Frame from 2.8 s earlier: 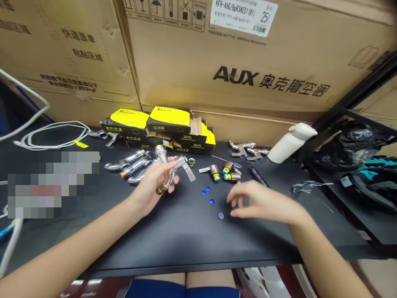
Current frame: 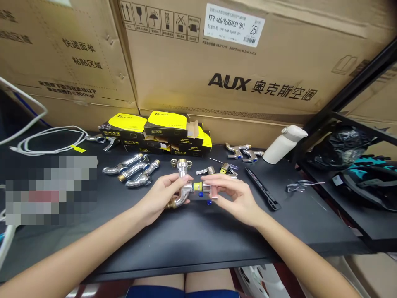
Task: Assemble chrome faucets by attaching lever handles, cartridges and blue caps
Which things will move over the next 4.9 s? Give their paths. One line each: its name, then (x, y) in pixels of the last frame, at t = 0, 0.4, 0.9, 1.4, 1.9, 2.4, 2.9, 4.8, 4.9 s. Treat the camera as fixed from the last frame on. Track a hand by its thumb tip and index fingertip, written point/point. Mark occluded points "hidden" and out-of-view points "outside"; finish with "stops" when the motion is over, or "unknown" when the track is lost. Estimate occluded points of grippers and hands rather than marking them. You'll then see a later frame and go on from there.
chrome faucet body: (184, 186) (181, 182) (185, 183) (184, 187) (182, 181) (181, 182) (175, 207) hidden hidden
chrome faucet body: (236, 151) (236, 151) (236, 151) (236, 151) (236, 151) (236, 151) (236, 151) hidden (214, 154)
lever handle with cartridge: (205, 188) (248, 178) (246, 179) stops
small metal ring nut: hidden hidden (196, 206) (193, 223) (197, 203) (199, 200) (209, 186) (196, 165) (196, 165)
left hand: (191, 178)/(194, 181) (186, 174)/(187, 178) (187, 180)/(179, 183) (184, 185)/(176, 186) (185, 178)/(178, 182) (185, 177)/(179, 183) (184, 194)/(188, 179) (175, 172)/(177, 168) (178, 171)/(184, 167)
right hand: (213, 194)/(206, 182) (244, 173)/(248, 174) (225, 190)/(217, 179) (197, 232)/(191, 215) (198, 214)/(186, 193) (194, 214)/(194, 201) (204, 190)/(203, 184) unknown

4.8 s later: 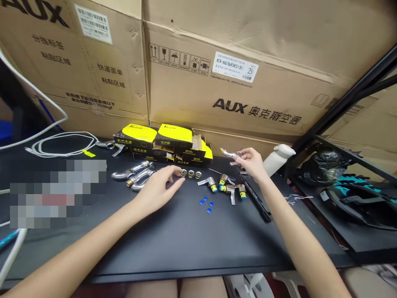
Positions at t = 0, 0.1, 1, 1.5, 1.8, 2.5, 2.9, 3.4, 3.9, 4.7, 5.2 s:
chrome faucet body: hidden (216, 165) (190, 189) (192, 189) (193, 190) (192, 191) (186, 181) (178, 183) (184, 222) (185, 185) (188, 188)
lever handle with cartridge: hidden (226, 157) (205, 201) (206, 199) (207, 199) (207, 198) (200, 185) (193, 179) (201, 204) (200, 186) (202, 191)
black utility knife: (258, 201) (258, 201) (261, 200) (229, 213) (230, 214) (229, 213) (231, 205) (262, 203) (266, 202) stops
blue cap: hidden hidden (207, 208) (211, 215) (212, 216) (211, 212) (203, 217) stops
left hand: (183, 179)/(184, 176) (187, 178)/(191, 175) (201, 208)/(197, 201) (202, 208)/(198, 202) (203, 208)/(199, 202) (204, 209)/(199, 200) (199, 191)/(191, 186) (185, 175)/(186, 181) (193, 225)/(190, 214) (188, 179)/(186, 190) (193, 183)/(190, 195)

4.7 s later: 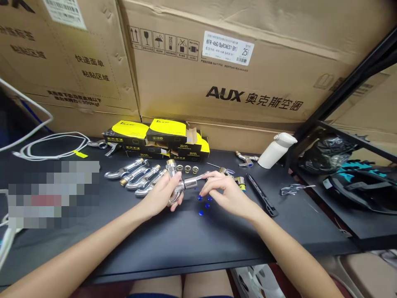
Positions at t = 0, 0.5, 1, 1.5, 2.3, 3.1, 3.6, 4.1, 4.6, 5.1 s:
chrome faucet body: (176, 182) (180, 185) (176, 182) (179, 178) (180, 182) (179, 178) (175, 197) (170, 191) (166, 188) (165, 188)
lever handle with cartridge: (192, 182) (194, 188) (251, 185) (249, 194) (253, 194) stops
small metal ring nut: hidden hidden (166, 203) (181, 202) (192, 197) (195, 198) (204, 164) (200, 168) hidden hidden
left hand: (182, 175)/(180, 186) (187, 179)/(185, 191) (177, 173)/(181, 178) (179, 171)/(182, 174) (180, 182)/(177, 180) (177, 173)/(178, 174) (181, 196)/(185, 192) (173, 190)/(174, 185) (168, 186)/(169, 180) (167, 186)/(169, 179)
right hand: (209, 190)/(197, 198) (199, 188)/(192, 188) (251, 177)/(249, 178) (249, 183)/(252, 180) (185, 212)/(194, 199) (188, 205)/(194, 192) (205, 170)/(202, 165) (197, 176)/(195, 171) (185, 176)/(187, 170) (176, 174)/(182, 168)

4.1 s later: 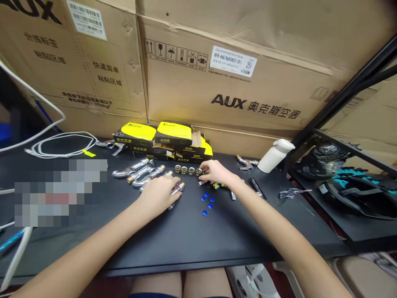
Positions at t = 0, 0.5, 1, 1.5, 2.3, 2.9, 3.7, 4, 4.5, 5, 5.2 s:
chrome faucet body: (247, 162) (247, 162) (247, 162) (247, 162) (247, 162) (247, 162) (244, 163) (245, 153) (194, 185) (184, 188) (183, 188)
lever handle with cartridge: hidden hidden hidden hidden hidden hidden hidden hidden (204, 193) (198, 182) (198, 186)
black utility knife: (257, 189) (257, 189) (257, 189) (257, 189) (257, 189) (257, 189) (257, 189) (257, 189) (257, 189) (266, 201) (268, 197)
left hand: (180, 190)/(180, 185) (174, 186)/(175, 180) (174, 186)/(175, 180) (175, 186)/(175, 180) (186, 186)/(184, 170) (186, 185)/(183, 168) (179, 174)/(184, 168) (180, 173)/(183, 170) (194, 188)/(197, 190) (192, 187)/(195, 180) (194, 186)/(196, 183)
right hand: (201, 178)/(199, 173) (190, 177)/(191, 172) (182, 175)/(187, 170) (178, 175)/(183, 168) (183, 177)/(189, 169) (182, 175)/(187, 166) (244, 161)/(246, 160) (242, 153)/(241, 152) (214, 183)/(214, 174) (254, 183)/(261, 189) (260, 178)/(263, 181)

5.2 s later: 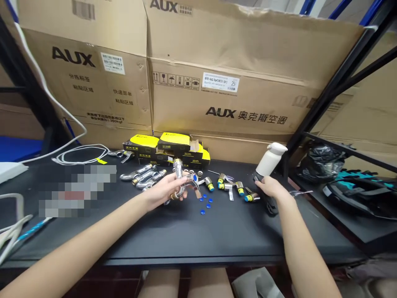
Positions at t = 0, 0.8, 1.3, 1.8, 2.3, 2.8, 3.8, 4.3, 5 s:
chrome faucet body: (179, 178) (189, 179) (194, 185) (193, 185) (195, 188) (194, 186) (187, 177) (192, 184) (204, 193)
lever handle with cartridge: (194, 180) (203, 193) (208, 201) (207, 200) (209, 202) (208, 200) (194, 181) (204, 187) (212, 195)
black utility knife: (267, 199) (228, 212) (229, 217) (228, 217) (229, 218) (231, 214) (262, 191) stops
blue cap: (195, 177) (208, 192) (212, 200) (212, 199) (213, 199) (213, 199) hidden hidden hidden
left hand: (189, 179)/(193, 179) (200, 191)/(199, 190) (205, 201)/(205, 197) (204, 201)/(204, 196) (206, 204)/(205, 199) (205, 202)/(204, 196) (189, 175)/(182, 188) (198, 192)/(197, 190) (205, 201)/(201, 200)
right hand: (257, 180)/(261, 183) (216, 192)/(217, 195) (218, 201)/(220, 207) (216, 203)/(218, 208) (217, 206)/(219, 212) (218, 200)/(222, 206) (254, 174)/(255, 179) (242, 168)/(245, 181) (214, 204)/(208, 195)

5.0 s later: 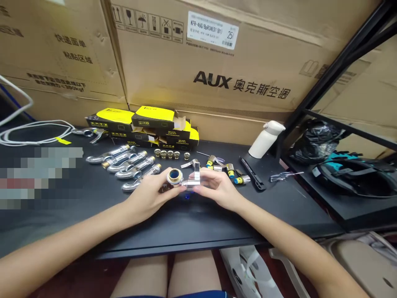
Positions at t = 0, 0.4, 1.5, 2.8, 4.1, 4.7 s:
chrome faucet body: (177, 180) (174, 187) (177, 179) (164, 178) hidden hidden
lever handle with cartridge: (194, 180) (190, 190) (196, 185) (220, 158) (238, 155) (236, 159)
left hand: (185, 187)/(181, 185) (185, 173)/(183, 195) (182, 170)/(182, 178) (190, 218)/(195, 197) (183, 197)/(189, 185) (175, 187)/(173, 171)
right hand: (194, 191)/(189, 180) (198, 193)/(186, 202) (203, 194)/(191, 197) (219, 155)/(219, 156) (237, 151)/(238, 155) (231, 157)/(231, 160)

